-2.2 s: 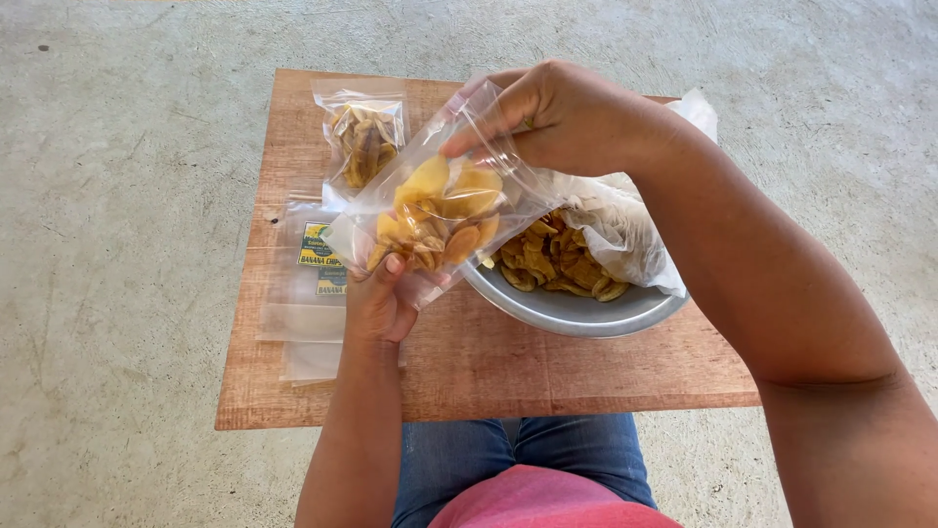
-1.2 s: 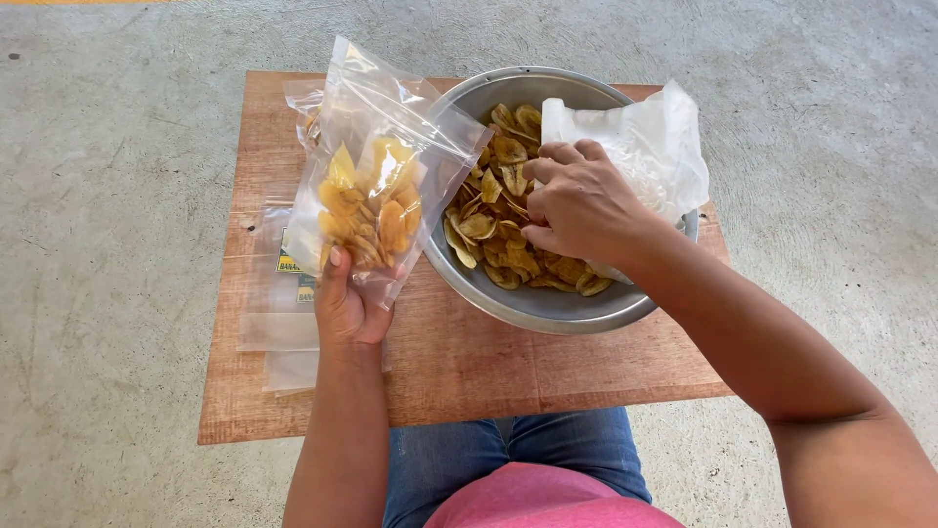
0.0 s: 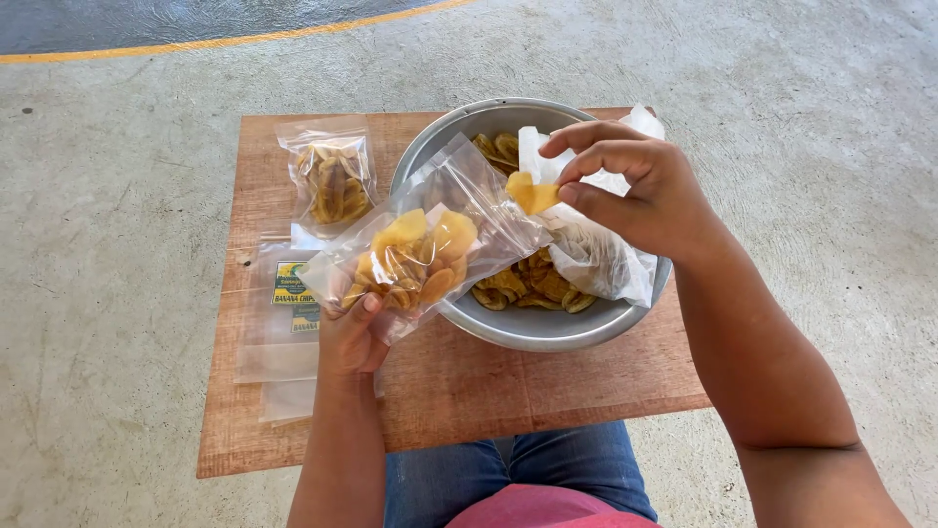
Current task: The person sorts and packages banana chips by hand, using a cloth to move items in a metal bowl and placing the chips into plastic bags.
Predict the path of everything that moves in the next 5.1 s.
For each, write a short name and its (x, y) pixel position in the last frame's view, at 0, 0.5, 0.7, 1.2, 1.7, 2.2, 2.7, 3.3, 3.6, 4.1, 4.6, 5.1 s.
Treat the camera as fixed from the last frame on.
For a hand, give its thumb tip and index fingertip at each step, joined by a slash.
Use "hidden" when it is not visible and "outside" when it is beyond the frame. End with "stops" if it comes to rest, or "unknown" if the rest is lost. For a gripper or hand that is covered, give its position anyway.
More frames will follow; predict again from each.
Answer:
clear zip bag of banana chips: (422, 242) (436, 250) (430, 253) (432, 258) (395, 229) (376, 223) (377, 222) (391, 227) (413, 231) (418, 237) stops
small round banana chip: (532, 192) (473, 240) (481, 244) (475, 249) hidden hidden hidden hidden hidden hidden hidden hidden
long banana chip with dark streak: hidden hidden hidden hidden hidden hidden (501, 178) (535, 192) (556, 178) (546, 171) (475, 191) (464, 214)
left hand: (376, 295)/(374, 250) (391, 304)/(376, 261) (389, 305)/(372, 258) (389, 305)/(378, 260) (340, 296)/(346, 246) (326, 293)/(345, 248) (329, 291)/(345, 246) (345, 287)/(349, 247) (368, 283)/(359, 245) (373, 284)/(367, 247) (375, 292)/(372, 247) (375, 297)/(362, 251)
right hand: (561, 195)/(561, 187) (506, 234)/(487, 216) (511, 248)/(479, 226) (500, 265)/(471, 234) (502, 166)/(490, 161) (499, 229)/(505, 200) (523, 163)/(526, 161) (559, 160)/(556, 164) (593, 145)/(585, 151) (587, 136)/(582, 148) (520, 158)/(514, 169) (512, 205)/(502, 195)

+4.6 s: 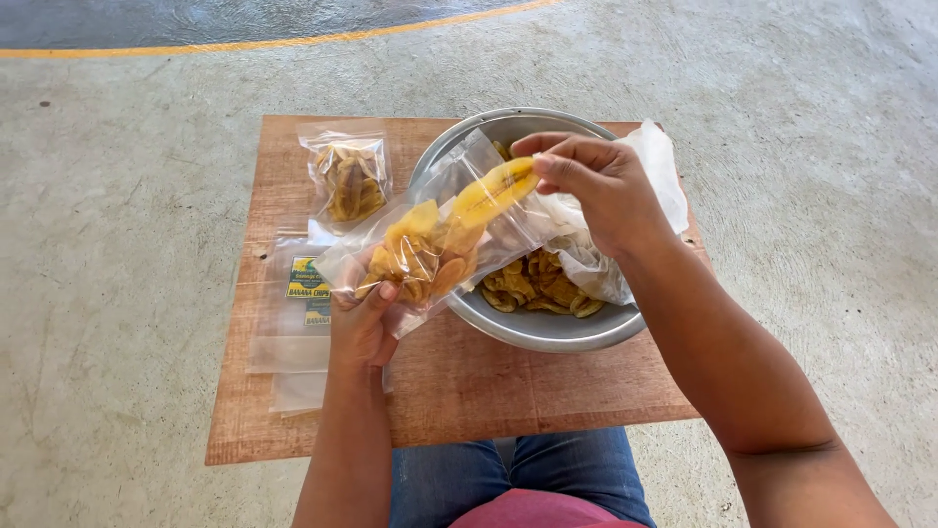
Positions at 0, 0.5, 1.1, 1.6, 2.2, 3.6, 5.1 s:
clear zip bag of banana chips: (437, 238) (435, 239) (443, 237) (441, 244) (449, 246) (445, 243) (387, 220)
white cloth: (601, 242) (601, 242) (601, 242) (601, 242) (601, 242) (601, 242) (615, 212)
long banana chip with dark streak: (495, 191) (483, 212) (480, 194) (469, 225) (459, 225) (444, 220) (371, 206)
left hand: (393, 285)/(389, 243) (392, 290)/(379, 246) (396, 292)/(385, 249) (400, 297)/(388, 253) (378, 292)/(385, 240) (398, 304)/(393, 238) (344, 291)/(343, 230)
right hand: (541, 160)/(534, 170) (530, 205)/(520, 196) (527, 181)/(529, 182) (521, 223)/(502, 203) (516, 219)/(486, 204) (479, 210)/(459, 192) (532, 227)/(531, 208)

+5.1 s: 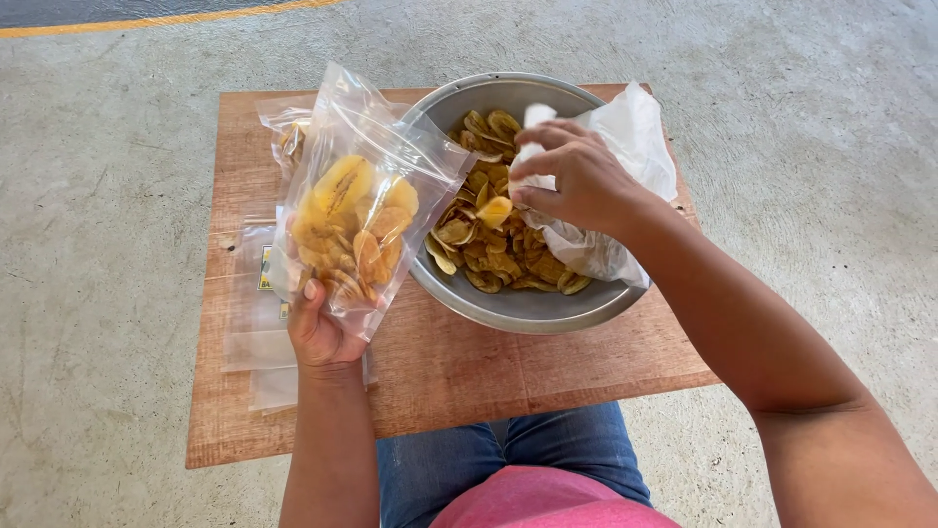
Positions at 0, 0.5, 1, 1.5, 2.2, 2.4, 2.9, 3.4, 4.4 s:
white cloth: (604, 183) (593, 181) (518, 197) (511, 187) (496, 221) (528, 158) (538, 181) (529, 173) (489, 189)
left hand: (317, 282)/(315, 215) (318, 283)/(317, 213) (319, 282)/(306, 212) (315, 278)/(316, 215) (314, 278)/(330, 230) (312, 272)/(327, 219) stops
right hand: (518, 202)/(516, 182) (577, 194)/(569, 154) (479, 258)/(453, 196) (485, 209)/(457, 166) (473, 246)/(438, 220) (505, 173)/(492, 172) (506, 214)/(502, 156) (528, 184)/(511, 142) (487, 202)/(470, 194)

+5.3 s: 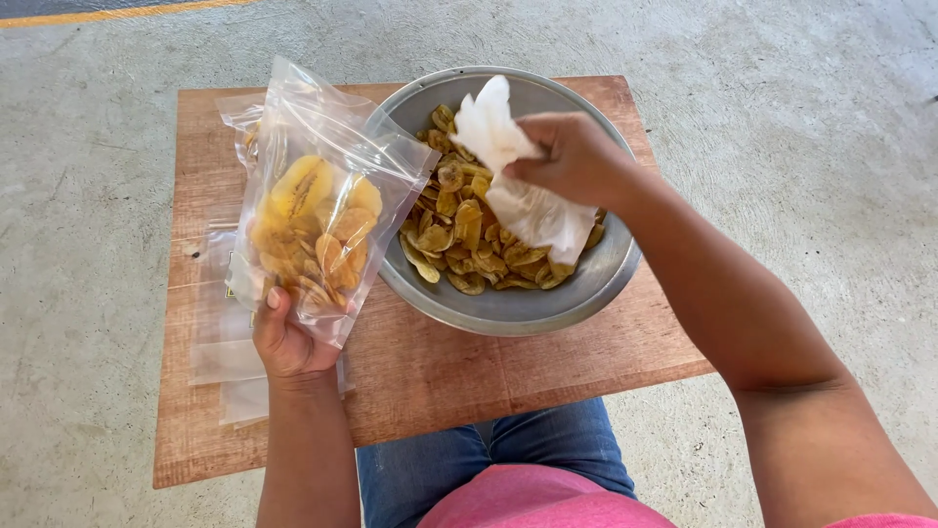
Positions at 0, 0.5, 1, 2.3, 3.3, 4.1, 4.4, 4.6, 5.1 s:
clear zip bag of banana chips: (322, 202) (329, 204) (334, 206) (382, 234) (341, 214) (354, 224) (374, 233) (385, 239) (403, 249)
white cloth: (522, 173) (529, 185) (552, 174) (538, 223) stops
long banana chip with dark streak: (300, 191) (307, 190) (310, 194) (378, 211) (314, 200) (344, 206) (366, 209) (379, 213) (397, 227)
broad yellow banana chip: hidden hidden hidden hidden hidden (485, 202) (516, 134) (504, 165) (458, 222)
left hand: (276, 289)/(295, 233) (279, 290)/(292, 229) (287, 292)/(285, 221) (340, 307)/(321, 230) (283, 302)/(277, 226) (307, 301)/(296, 225) (327, 303)/(316, 230) (334, 307)/(322, 232) (352, 318)/(343, 238)
right hand: (508, 171)/(500, 153) (507, 181)/(496, 130) (493, 224)/(497, 214) (469, 170)/(461, 164) (467, 226)/(454, 207) (504, 207)/(504, 200) (557, 128)/(551, 119) (544, 157)/(536, 151) (493, 209)/(484, 196)

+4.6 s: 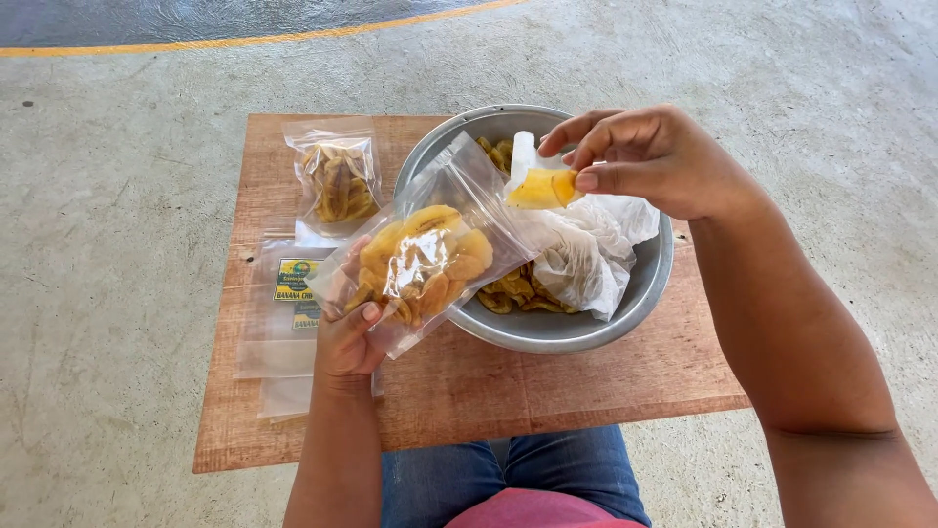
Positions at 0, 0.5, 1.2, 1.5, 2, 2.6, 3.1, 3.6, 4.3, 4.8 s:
clear zip bag of banana chips: (428, 249) (443, 260) (412, 236) (434, 242) (365, 211) (375, 209) (373, 211) (381, 208) stops
white cloth: (586, 232) (586, 232) (586, 232) (586, 232) (586, 232) (575, 215) (550, 223) (541, 203) (577, 180) (547, 220)
long banana chip with dark streak: (425, 226) (440, 239) (401, 215) (425, 223) (344, 194) (350, 196) (349, 196) (355, 195) stops
broad yellow banana chip: (545, 188) (499, 237) hidden hidden hidden hidden hidden hidden hidden hidden
left hand: (380, 306)/(371, 240) (394, 318)/(389, 246) (374, 299)/(364, 233) (395, 310)/(389, 247) (335, 285)/(351, 238) (343, 290)/(353, 240) (343, 289)/(353, 239) (349, 287)/(357, 239) stops
right hand: (582, 182)/(575, 177) (532, 226)/(524, 215) (483, 182)/(469, 178) (496, 213)/(461, 210) (502, 177)/(491, 172) (536, 229)/(548, 155) (532, 224)/(542, 203) (527, 212)/(526, 178) (563, 185)/(571, 146) (513, 261)/(502, 212)

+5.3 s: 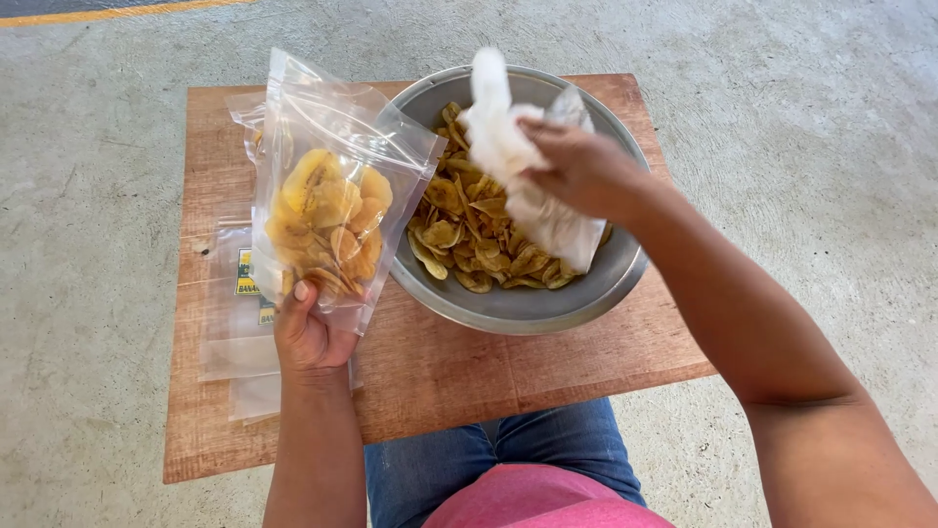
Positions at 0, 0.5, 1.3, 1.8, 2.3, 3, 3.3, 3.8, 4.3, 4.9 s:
clear zip bag of banana chips: (340, 194) (352, 198) (377, 220) (394, 226) (401, 232) (421, 246) (423, 249) (434, 252) (435, 254) (426, 248)
white cloth: (533, 164) (546, 179) (519, 247) stops
long banana chip with dark streak: (309, 179) (327, 183) (362, 197) (379, 206) (390, 208) (399, 226) (398, 229) (408, 230) stops
long yellow banana chip: hidden hidden (509, 148) (493, 136) (445, 205) (429, 221) (427, 222) (429, 250) (441, 243) (445, 245)
left hand: (309, 281)/(313, 225) (318, 286)/(319, 228) (345, 300)/(329, 232) (354, 305)/(340, 237) (363, 306)/(356, 236) (367, 311)/(370, 246) (367, 312)/(372, 247) (359, 302)/(368, 242) (366, 302)/(374, 242) (368, 305)/(369, 241)
right hand: (518, 176)/(509, 139) (505, 212)/(496, 137) (526, 149)/(521, 146) (552, 115)/(544, 103) (487, 181)/(469, 168) (483, 217)/(457, 205) (479, 216)/(456, 203) (493, 229)/(465, 217) (491, 215)/(474, 193) (486, 221)/(464, 193)

